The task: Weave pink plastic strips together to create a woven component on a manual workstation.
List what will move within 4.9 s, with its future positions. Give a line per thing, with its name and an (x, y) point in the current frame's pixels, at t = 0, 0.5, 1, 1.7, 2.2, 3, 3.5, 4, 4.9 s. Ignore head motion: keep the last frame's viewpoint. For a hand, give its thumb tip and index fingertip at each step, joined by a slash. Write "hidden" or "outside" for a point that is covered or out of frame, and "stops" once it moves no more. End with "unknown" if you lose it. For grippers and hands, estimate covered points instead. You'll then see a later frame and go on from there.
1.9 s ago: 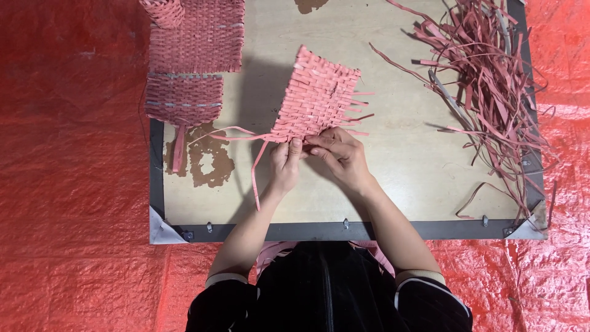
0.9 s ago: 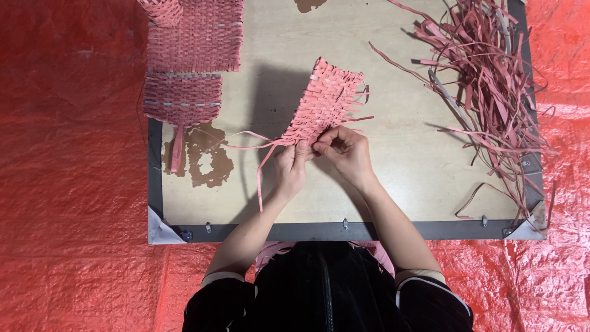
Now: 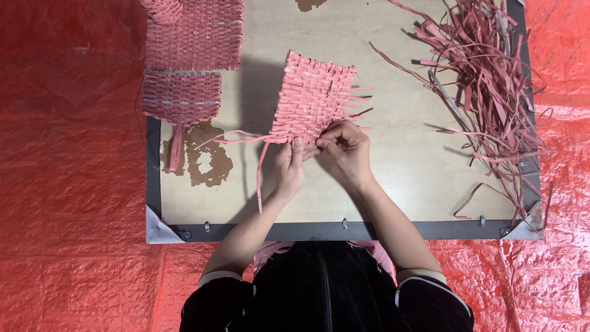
pink woven panel with loose strip ends: (312, 98) (284, 92) (294, 92) (298, 91) (308, 93) (288, 110) (328, 185) (331, 193) (333, 190)
left hand: (299, 136)/(312, 145) (271, 130)/(285, 129) (278, 134)/(289, 137) (280, 136)/(291, 141) (290, 133)/(296, 124) (239, 118)/(240, 110) (323, 154)/(323, 158) (332, 160)/(326, 167) (334, 159)/(330, 149)
right hand: (318, 139)/(322, 141) (340, 129)/(338, 131) (326, 138)/(326, 138) (325, 139)/(333, 141) (324, 135)/(327, 135) (302, 163)/(319, 167) (350, 139)/(342, 128) (329, 141)/(334, 140) (333, 133)/(337, 136)

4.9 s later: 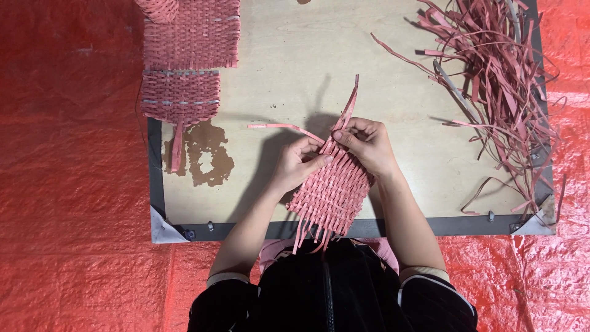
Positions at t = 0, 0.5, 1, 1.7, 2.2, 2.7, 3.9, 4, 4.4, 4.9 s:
pink woven panel with loose strip ends: (331, 189) (328, 184) (327, 182) (322, 177) (338, 159) (329, 111) (289, 72) (285, 72) (305, 78) (296, 89)
left hand: (332, 157)/(327, 147) (324, 145)/(322, 139) (322, 146)/(322, 141) (312, 145)/(315, 137) (289, 140)/(296, 122) (290, 133)/(305, 134) (294, 133)/(291, 122) (296, 131)/(292, 118) (310, 138)/(307, 130) (309, 135)/(308, 133)
right hand: (329, 131)/(334, 134) (340, 123)/(345, 120) (330, 132)/(336, 126) (318, 147)/(320, 126) (357, 139)/(371, 143) (308, 159)/(313, 163) (343, 141)/(331, 139) (340, 143)/(330, 139) (321, 139)/(320, 137) (327, 140)/(329, 141)

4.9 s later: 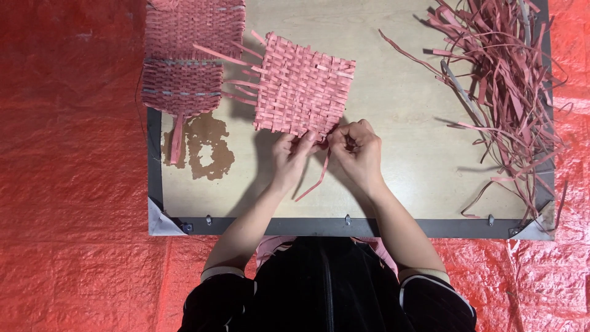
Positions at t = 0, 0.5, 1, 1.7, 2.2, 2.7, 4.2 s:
pink woven panel with loose strip ends: (303, 86) (301, 95) (306, 99) (300, 106) (307, 108) (301, 103) (347, 107)
left hand: (315, 133)/(314, 131) (319, 131)/(323, 141) (322, 138)/(322, 146) (315, 138)/(319, 141) (317, 136)/(321, 134) (312, 132)/(318, 128) (333, 157)/(330, 167)

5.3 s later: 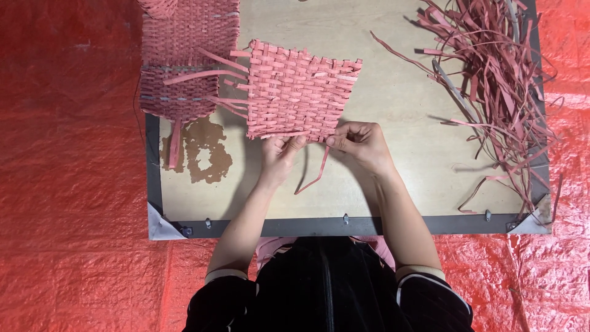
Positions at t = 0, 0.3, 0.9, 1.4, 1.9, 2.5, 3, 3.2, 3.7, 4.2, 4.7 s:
pink woven panel with loose strip ends: (300, 92) (297, 90) (288, 92) (290, 88) (314, 97) (311, 92) (310, 91) (312, 92) (316, 107) (317, 112) (313, 102)
left hand: (303, 134)/(305, 128) (305, 134)/(306, 129) (303, 128)/(308, 124) (304, 126)/(309, 128) (311, 145)/(316, 148) (312, 144)/(315, 142) (309, 139)/(307, 131) (311, 139)/(310, 132) (314, 140)/(315, 133) (314, 143)/(309, 128) (311, 132)/(313, 124)
right hand: (325, 141)/(329, 138) (328, 136)/(330, 135) (325, 129)/(325, 130) (348, 113)/(348, 108) (311, 145)/(309, 138) (321, 138)/(325, 149) (315, 140)/(320, 141) (321, 138)/(325, 140) (325, 141)/(329, 146) (323, 139)/(327, 142) (319, 137)/(327, 140)

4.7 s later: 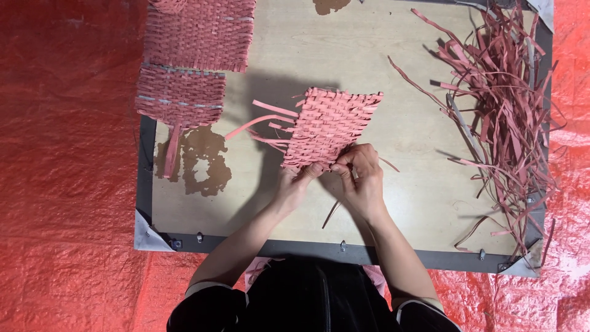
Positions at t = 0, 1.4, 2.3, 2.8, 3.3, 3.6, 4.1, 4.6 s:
left hand: (324, 158)/(326, 148) (314, 157)/(320, 152) (323, 155)/(323, 169) (321, 165)/(322, 155) (315, 160)/(318, 149) (319, 160)/(323, 151) (320, 155)/(323, 150) (322, 147)/(316, 173)

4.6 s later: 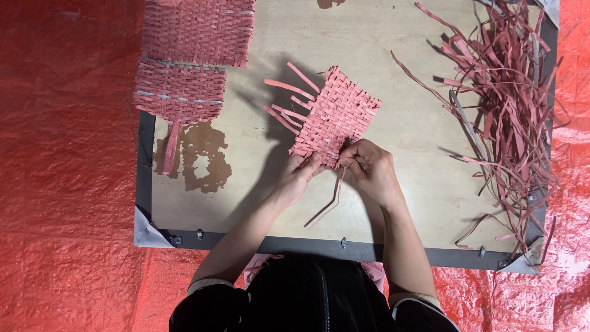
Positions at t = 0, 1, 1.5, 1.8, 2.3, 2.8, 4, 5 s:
pink woven panel with loose strip ends: (335, 117) (349, 131) (357, 141) (343, 118) (345, 117) (344, 119) stops
left hand: (324, 144)/(318, 170) (340, 172)/(335, 167) (344, 182)/(342, 174) (333, 175)/(329, 163) (321, 154)/(324, 170) (306, 157)/(310, 146) (321, 159)/(322, 150) (320, 158)/(322, 149)
right hand: (339, 158)/(340, 160) (334, 160)/(334, 159) (341, 155)/(341, 154) (333, 160)/(331, 149) (329, 165)/(326, 155) (333, 163)/(339, 167) (335, 156)/(341, 160) (331, 156)/(336, 160)

